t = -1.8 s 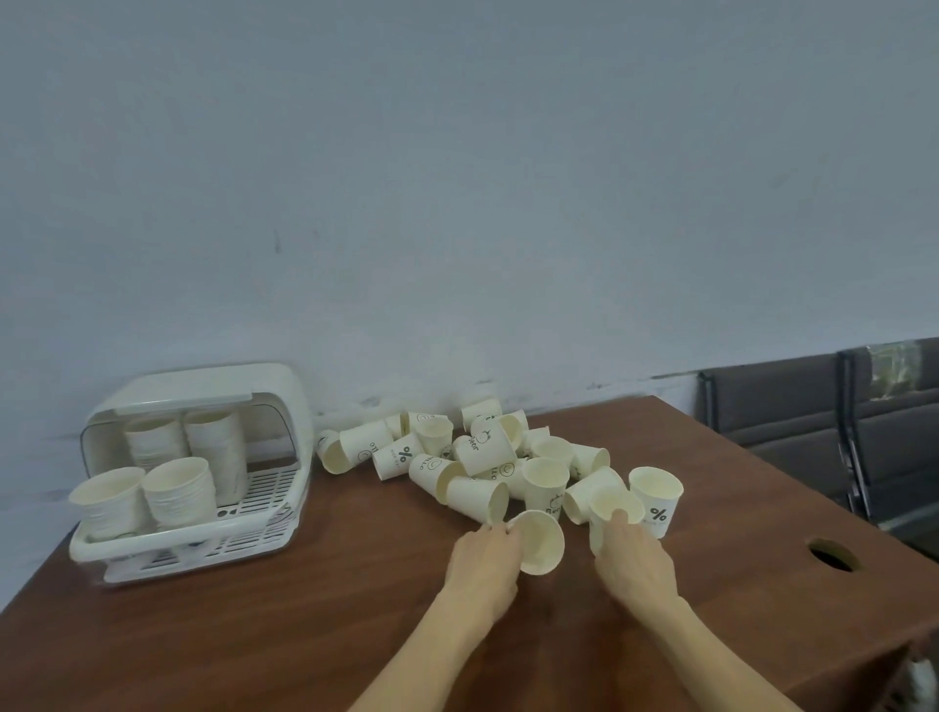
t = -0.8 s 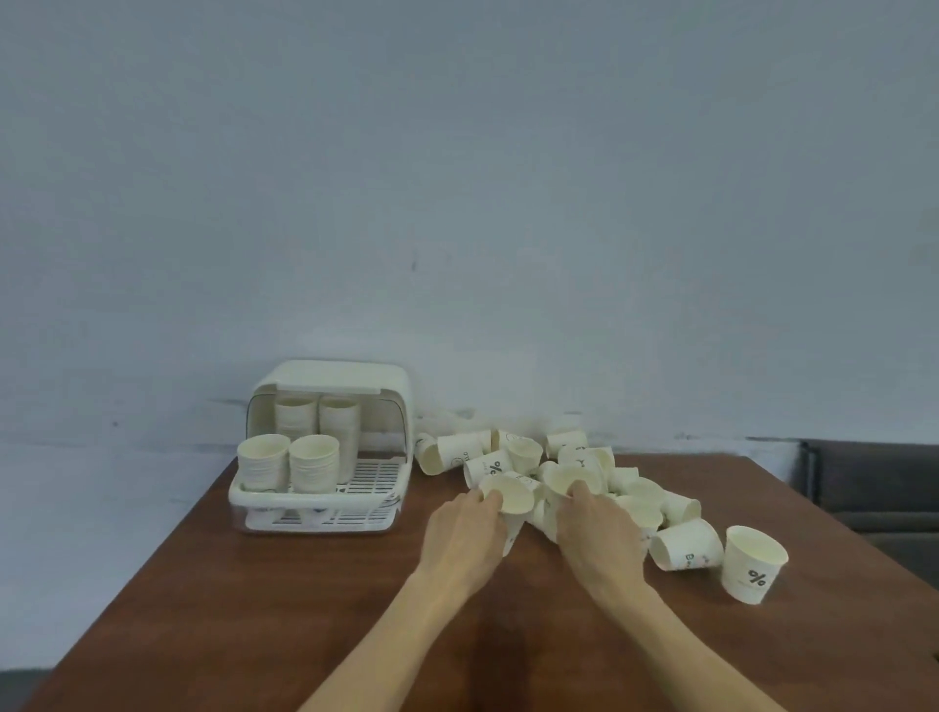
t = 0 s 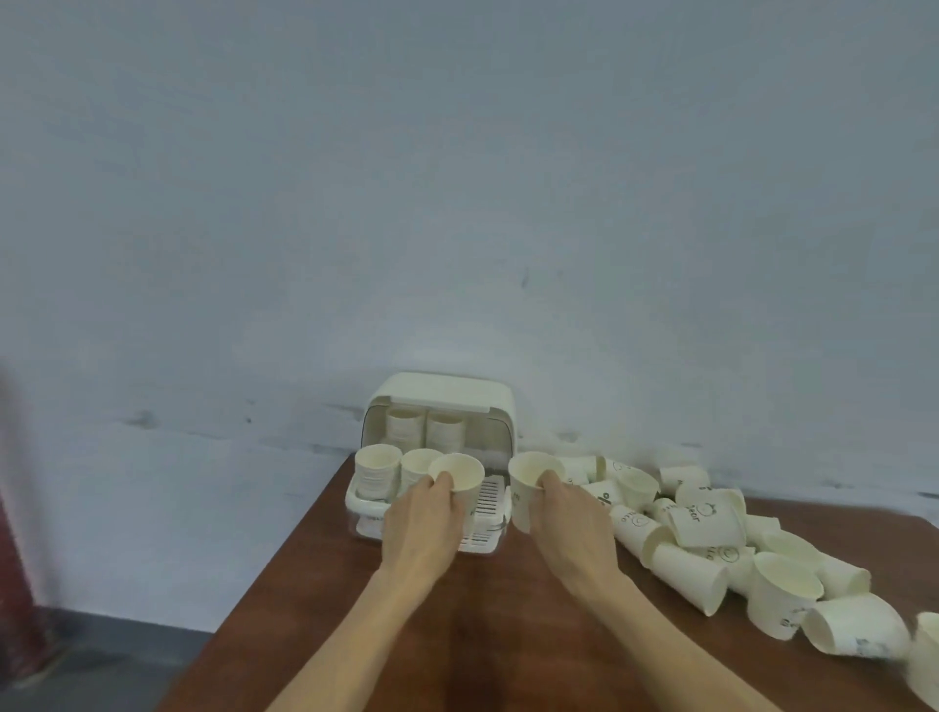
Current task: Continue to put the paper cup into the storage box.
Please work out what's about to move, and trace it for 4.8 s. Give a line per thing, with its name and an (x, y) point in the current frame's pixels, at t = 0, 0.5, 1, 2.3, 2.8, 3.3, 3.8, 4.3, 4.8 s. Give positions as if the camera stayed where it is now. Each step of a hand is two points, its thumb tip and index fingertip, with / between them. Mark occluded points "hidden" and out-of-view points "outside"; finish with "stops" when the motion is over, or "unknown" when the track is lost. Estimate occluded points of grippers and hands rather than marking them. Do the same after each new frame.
white paper cup: (458, 484) (385, 455) (371, 427) (378, 456) hidden hidden hidden hidden hidden
white paper cup: (533, 486) (443, 425) (421, 461) (423, 462) hidden hidden hidden hidden hidden
paper cup with percent sign: (926, 658) (926, 658) (926, 658) (926, 658) (926, 658) (926, 658) (926, 658) (938, 657) outside
left hand: (454, 486)/(450, 490) (381, 458)/(380, 465) (360, 434)/(361, 442) (410, 524)/(408, 467) (537, 545)/(532, 499) (707, 600)/(694, 552) (798, 632)/(792, 593) (792, 614)/(784, 583) (788, 600)/(780, 608)
right hand: (545, 491)/(545, 490) (465, 437)/(459, 433) (445, 469)/(436, 468) (483, 500)/(475, 457) (607, 539)/(604, 500) (776, 599)/(772, 553) outside/(937, 636) outside outside

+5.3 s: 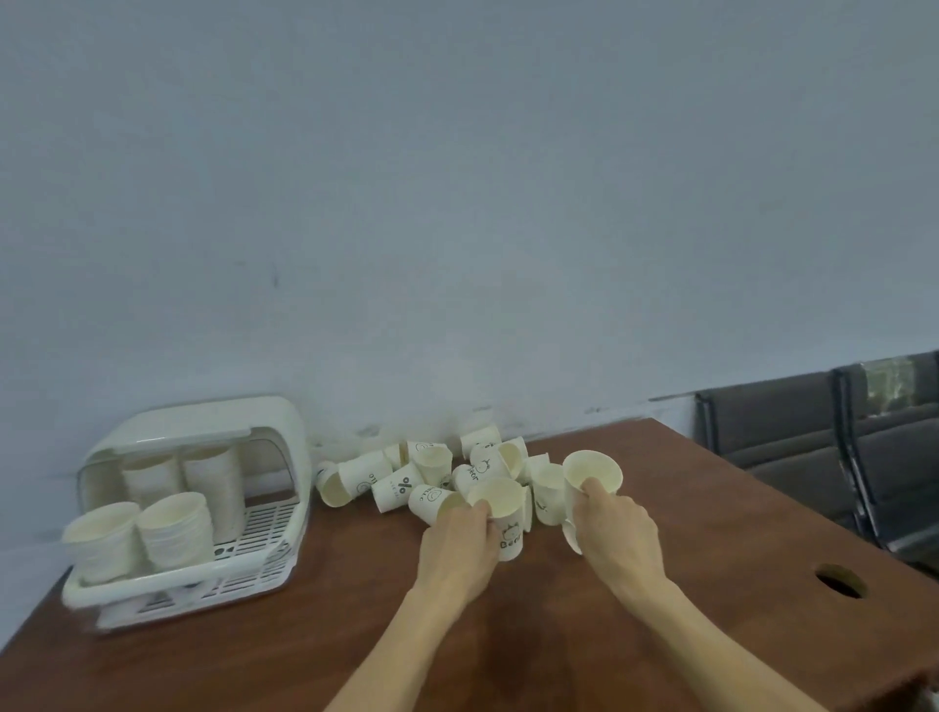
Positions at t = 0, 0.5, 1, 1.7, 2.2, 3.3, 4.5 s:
paper cup with black lettering: (500, 517) (341, 511) (202, 507) (56, 482) (84, 510) (103, 518) hidden
paper cup with percent sign: (591, 484) (417, 480) (264, 487) (160, 469) (157, 486) (160, 513) hidden
stack of paper cups: (104, 543) (104, 543) (104, 543) (104, 543) (104, 543) (104, 543) (179, 513)
stack of paper cups: (176, 531) (176, 531) (176, 531) (176, 531) (176, 531) (176, 531) (255, 487)
left hand: (493, 513)/(486, 524) (330, 511)/(324, 524) (193, 515)/(191, 526) (36, 510)/(47, 503) (58, 551)/(71, 517) (114, 561)/(59, 514) (211, 526)/(129, 499)
right hand: (588, 495)/(589, 500) (409, 494)/(413, 503) (259, 507)/(266, 514) (174, 482)/(179, 489) (185, 508)/(173, 502) (189, 542)/(180, 498) (237, 514)/(270, 488)

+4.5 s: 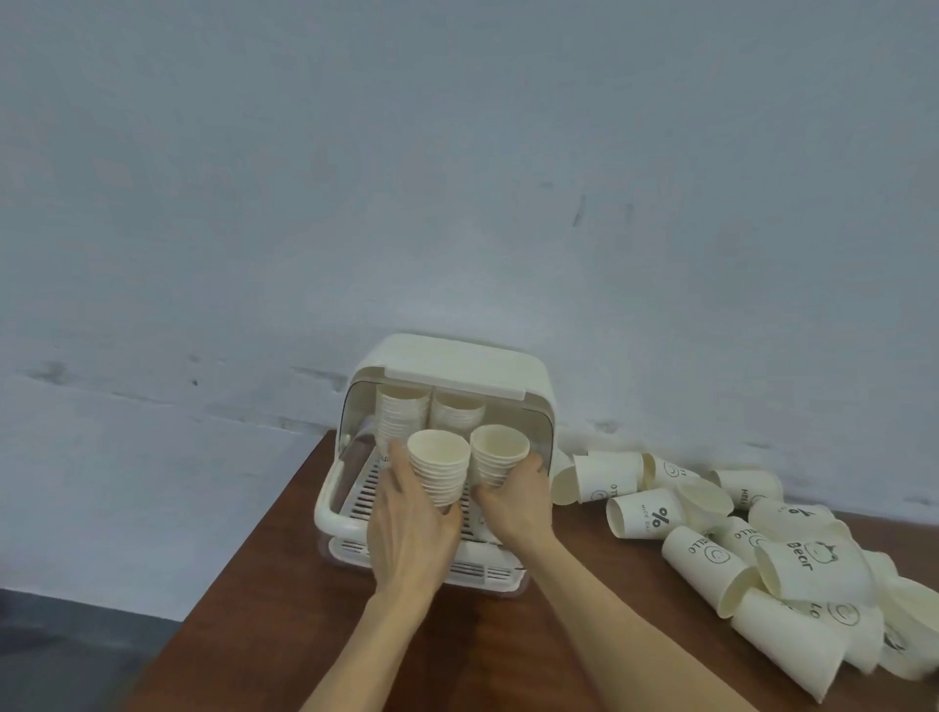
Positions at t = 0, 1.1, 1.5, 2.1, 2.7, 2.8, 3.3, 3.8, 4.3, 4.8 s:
stack of paper cups: (437, 470) (454, 465) (490, 467) (502, 464) (502, 467) (501, 468) (503, 472) (503, 480) stops
stack of paper cups: (497, 458) (508, 438) (514, 422) stops
left hand: (462, 495)/(394, 435) (472, 488)/(410, 435) (505, 490)/(452, 420) (512, 498)/(477, 446) (495, 508)/(473, 477) (496, 508)/(477, 479) (498, 502)/(478, 464) (506, 526)/(501, 500) (636, 568)/(620, 522) (777, 625)/(753, 584)
right hand: (481, 487)/(515, 466) (509, 486)/(508, 492) (530, 494)/(527, 472) (518, 498)/(534, 466) (524, 497)/(532, 469) (521, 496)/(532, 469) (532, 499)/(541, 478) (609, 568)/(609, 536) (784, 605)/(776, 579) outside

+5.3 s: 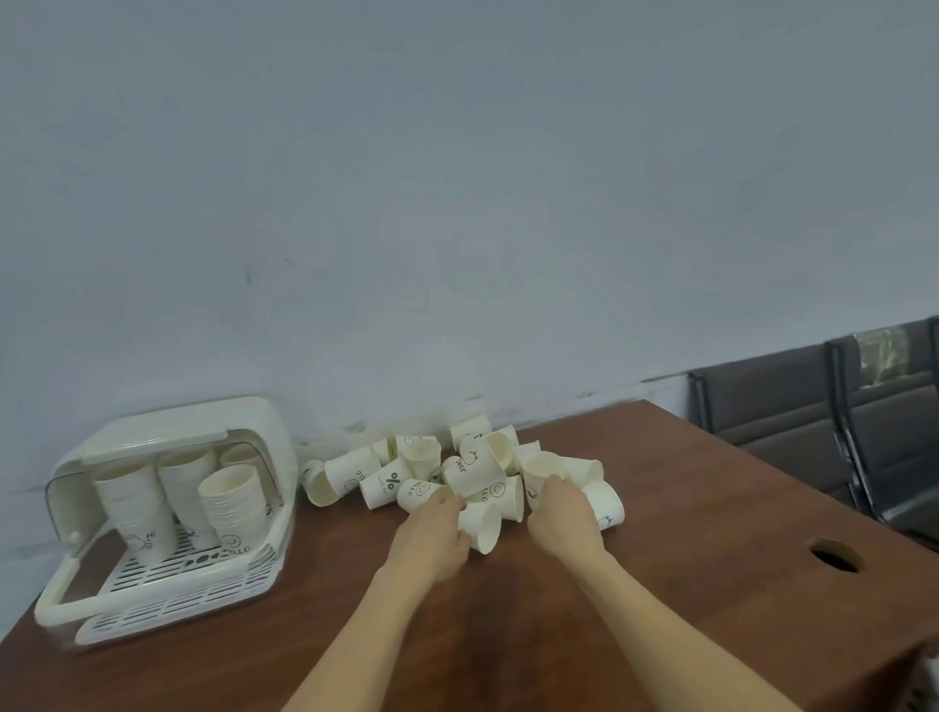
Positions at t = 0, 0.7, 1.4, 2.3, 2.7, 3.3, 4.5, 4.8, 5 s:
paper cup with bear print: (474, 470) (465, 460) (460, 471) (403, 503) (318, 505) (138, 523) (107, 571) stops
paper cup with black lettering: (603, 505) (582, 511) (584, 514) (529, 487) (461, 478) (281, 501) (177, 539) (173, 549) (174, 554)
left hand: (461, 525)/(464, 501) (471, 478)/(484, 450) (446, 477)/(462, 459) (380, 478)/(393, 464) (294, 478)/(300, 471) (128, 523)/(124, 517) (75, 587)/(84, 583) (87, 583)/(80, 567) (95, 591)/(77, 566)
right hand: (548, 511)/(545, 501) (607, 518)/(607, 505) (613, 508)/(619, 508) (544, 468)/(531, 474) (468, 461)/(454, 468) (287, 493)/(287, 501) (181, 548)/(184, 553) (188, 565)/(183, 568) (189, 571)/(188, 546)

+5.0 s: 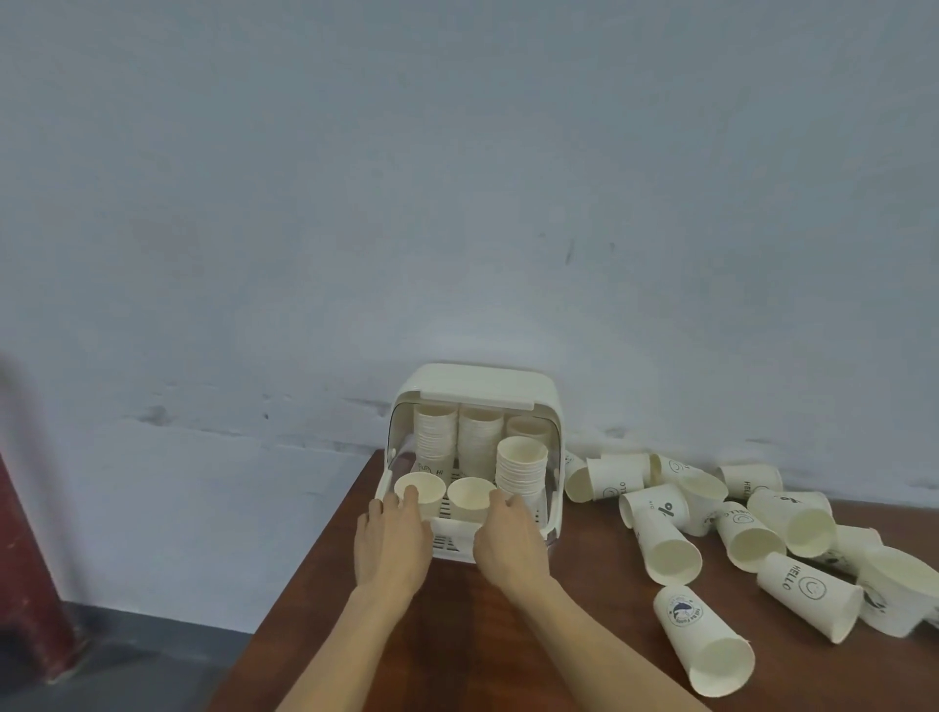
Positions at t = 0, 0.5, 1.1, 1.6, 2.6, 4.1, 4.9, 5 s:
paper cup with blue logo: (703, 639) (703, 639) (703, 639) (677, 632) (657, 592) (459, 451) (418, 449) (417, 452)
HELLO smiley paper cup: (810, 596) (810, 596) (810, 596) (810, 596) (789, 586) (557, 462) (480, 460) (477, 471)
left hand: (425, 512)/(411, 484) (518, 558)/(514, 520) (665, 681)/(708, 670) (667, 680)/(692, 639) (679, 615)/(675, 608) (458, 466)/(449, 474) (412, 479)/(408, 483) (412, 479)/(407, 481)
right hand: (497, 527)/(492, 502) (594, 571)/(591, 541) (786, 609)/(772, 582) (836, 651)/(823, 629) (816, 627)/(812, 619) (567, 474)/(574, 481) (499, 477)/(496, 477) (496, 485)/(495, 484)

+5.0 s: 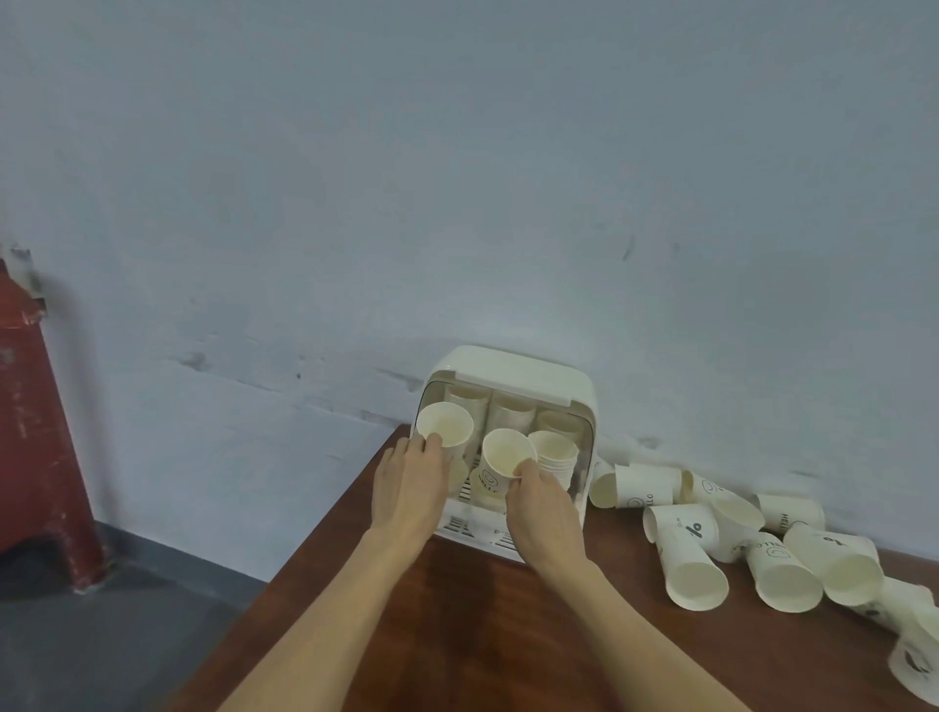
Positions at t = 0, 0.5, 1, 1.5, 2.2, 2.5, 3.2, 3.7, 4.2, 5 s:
paper cup with blue logo: (445, 433) (440, 453) (445, 469) stops
HELLO smiley paper cup: (503, 461) (498, 487) stops
HELLO smiley paper cup: (691, 570) (691, 570) (691, 570) (691, 570) (691, 570) (691, 570) (691, 570) (688, 572) (675, 570) (667, 566)
printed white paper cup: (782, 573) (782, 573) (782, 573) (782, 573) (782, 573) (782, 573) (782, 573) (782, 573) (781, 569) (753, 578)
left hand: (438, 459)/(432, 460) (430, 470)/(429, 475) (435, 489)/(442, 476) (449, 497)/(444, 459) (528, 528)/(519, 503) (614, 564)/(607, 542) (666, 611)/(678, 577) (659, 601)/(669, 574) (646, 593)/(660, 582) (671, 563)/(665, 559)
right hand: (522, 478)/(520, 477) (519, 532)/(508, 511) (526, 533)/(509, 485) (526, 522)/(510, 484) (589, 549)/(581, 511) (683, 570)/(680, 531) (775, 623)/(770, 601) (773, 611)/(770, 611) (758, 588)/(756, 597) (782, 600)/(779, 596)

